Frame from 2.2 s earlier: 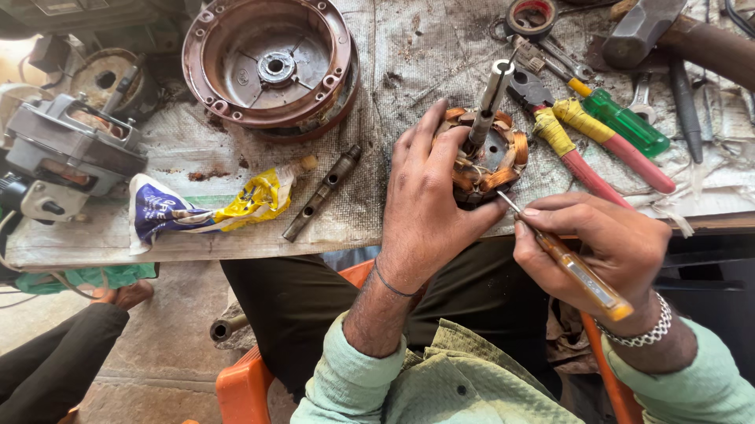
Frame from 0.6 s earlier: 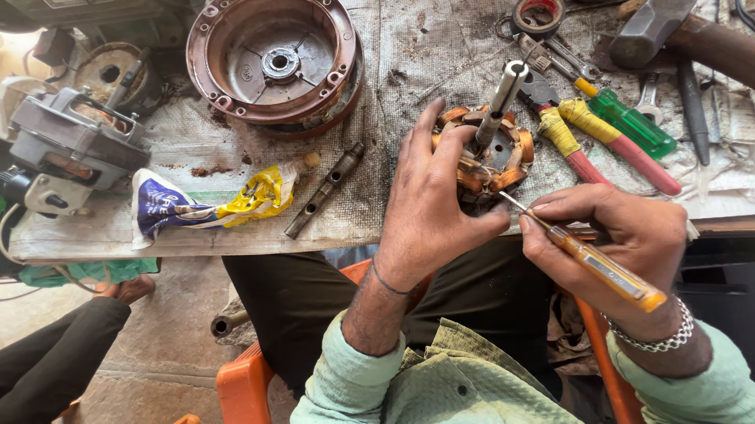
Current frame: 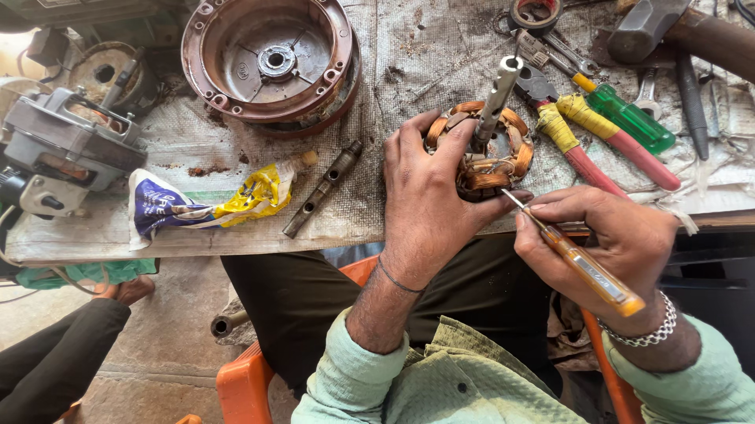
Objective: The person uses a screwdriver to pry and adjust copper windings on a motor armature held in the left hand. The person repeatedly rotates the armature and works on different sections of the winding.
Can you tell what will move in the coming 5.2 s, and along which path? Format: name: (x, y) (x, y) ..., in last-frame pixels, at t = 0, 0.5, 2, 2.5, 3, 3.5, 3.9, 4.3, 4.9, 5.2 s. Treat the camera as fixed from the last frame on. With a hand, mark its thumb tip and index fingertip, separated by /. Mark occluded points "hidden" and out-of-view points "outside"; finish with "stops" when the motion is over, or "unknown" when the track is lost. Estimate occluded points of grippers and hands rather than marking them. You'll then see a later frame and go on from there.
screwdriver with translucent amber handle: (577, 257) (573, 249) (582, 251) (578, 243) (578, 242) (588, 219) (585, 220) (604, 224) (597, 240) (607, 241)
left hand: (517, 198)/(467, 123) (514, 201)/(474, 119) (514, 203)/(479, 110) (510, 201)/(478, 110) (511, 200)/(484, 99) (506, 197)/(477, 106) (512, 193)/(478, 102) (507, 203)/(485, 99) (517, 206)/(502, 101) (523, 202)/(494, 99)
right hand: (520, 218)/(541, 207) (520, 220)/(539, 204) (525, 220)/(542, 204) (520, 213)/(536, 198) (521, 208)/(536, 194) (526, 202)/(536, 186) (524, 203)/(534, 189) (543, 199)/(555, 186) (543, 206)/(559, 196) (552, 202)/(569, 202)

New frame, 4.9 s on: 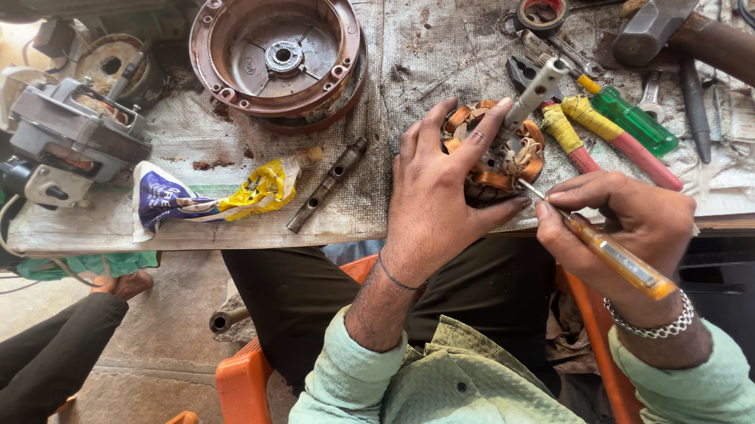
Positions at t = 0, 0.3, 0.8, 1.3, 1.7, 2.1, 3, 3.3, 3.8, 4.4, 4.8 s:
motor armature with copper windings and metal shaft: (492, 147) (491, 149) (490, 150) (491, 151) (494, 153) (492, 152) (497, 166) (489, 166) (484, 164) stops
screwdriver with translucent amber handle: (598, 241) (608, 242) (641, 245) (604, 185) (610, 197) (603, 200) (610, 211) (601, 211) (593, 212) (598, 206) (608, 206)
left hand: (519, 207)/(506, 102) (525, 203)/(499, 100) (527, 209)/(498, 103) (522, 212)/(501, 108) (519, 216)/(500, 108) (521, 221)/(436, 90) (511, 232)/(449, 99) (489, 232)/(429, 109) (475, 238)/(405, 105) (488, 229)/(401, 109) (488, 233)/(403, 101)
right hand: (545, 206)/(561, 197) (554, 203)/(571, 203) (581, 183)/(601, 176) (529, 175)/(563, 146) (542, 170)/(567, 164) (536, 185)/(565, 166) (533, 223)/(577, 177) (532, 207)/(561, 170) (529, 208)/(555, 165) (529, 199)/(561, 162) (546, 189)/(577, 164)

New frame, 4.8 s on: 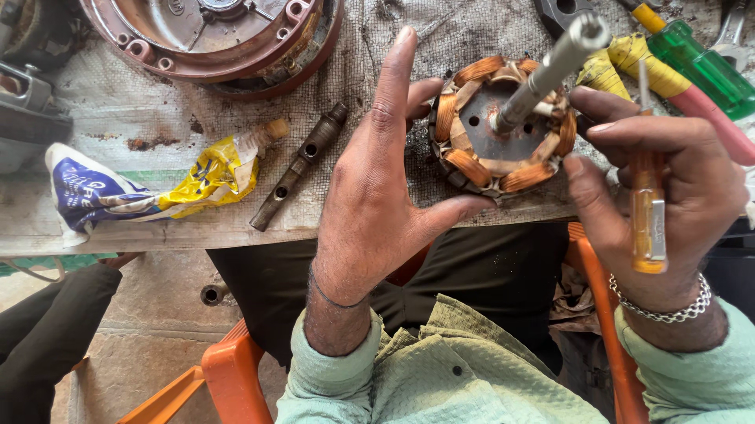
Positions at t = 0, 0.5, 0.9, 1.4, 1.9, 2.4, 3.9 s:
screwdriver with translucent amber handle: (648, 183) (647, 175) (651, 171) (646, 167) (647, 169) (634, 167) (653, 175)
left hand: (497, 215)/(392, 52) (498, 210)/(395, 56) (500, 205)/(393, 58) (497, 203)/(405, 55) (494, 202)/(410, 67) (493, 207)/(429, 72) (497, 218)/(429, 66)
right hand: (570, 159)/(613, 129) (541, 183)/(614, 131) (562, 155)/(619, 122) (558, 154)/(607, 120) (572, 143)/(609, 124) (539, 175)/(603, 118) (587, 144)/(614, 127)

